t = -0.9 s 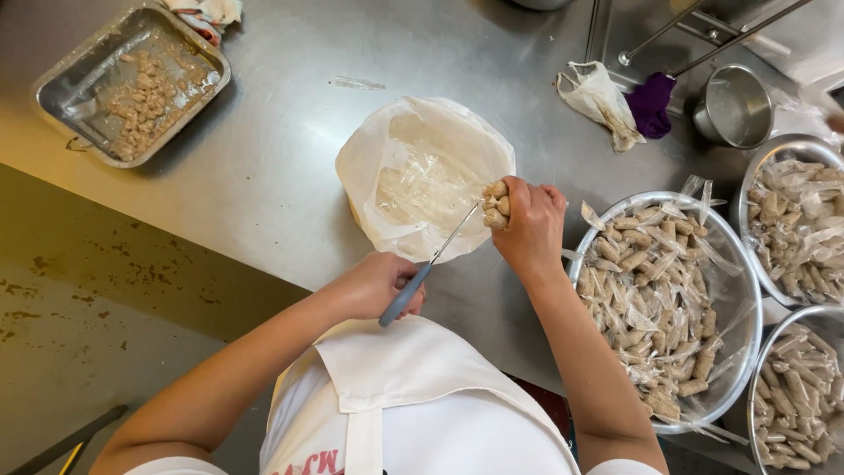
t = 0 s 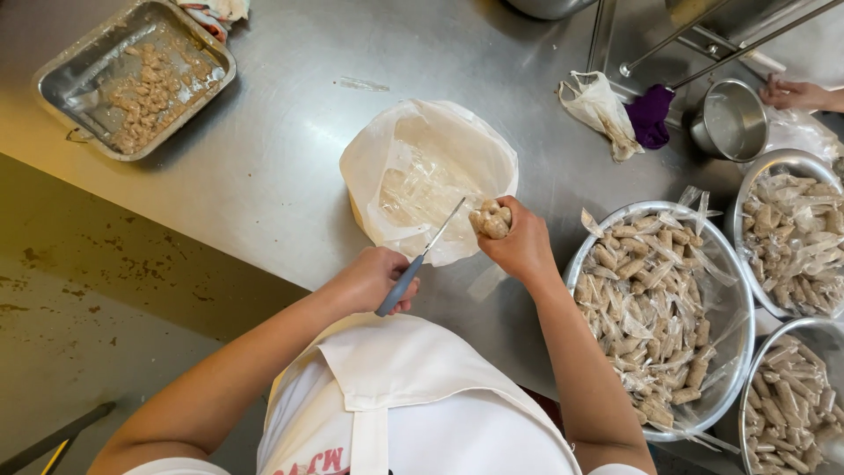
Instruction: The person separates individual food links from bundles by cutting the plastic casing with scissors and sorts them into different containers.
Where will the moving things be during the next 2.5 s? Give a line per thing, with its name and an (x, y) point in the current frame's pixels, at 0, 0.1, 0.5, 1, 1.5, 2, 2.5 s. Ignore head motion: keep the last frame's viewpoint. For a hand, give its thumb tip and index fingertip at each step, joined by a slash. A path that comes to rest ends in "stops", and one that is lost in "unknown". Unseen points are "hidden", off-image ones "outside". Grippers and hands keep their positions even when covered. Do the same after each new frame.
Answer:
gray-handled scissors: (417, 263) (414, 268) (406, 247) (460, 274) (454, 273) (446, 273) (444, 269)
bunch of plastic-cased sausage links: (491, 219) (488, 220) (520, 197) (537, 177) (535, 188) (527, 191) (518, 194)
left hand: (419, 293)/(416, 290) (415, 300)/(409, 293) (412, 273)/(413, 278) (469, 301)/(462, 314) (462, 297)/(461, 312) (453, 299)/(452, 312) (456, 292)/(452, 303)
right hand: (479, 241)/(486, 213) (487, 238)/(489, 210) (499, 209)/(529, 218) (531, 168)/(534, 149) (526, 181)/(547, 163) (522, 182)/(530, 170) (515, 180)/(519, 163)

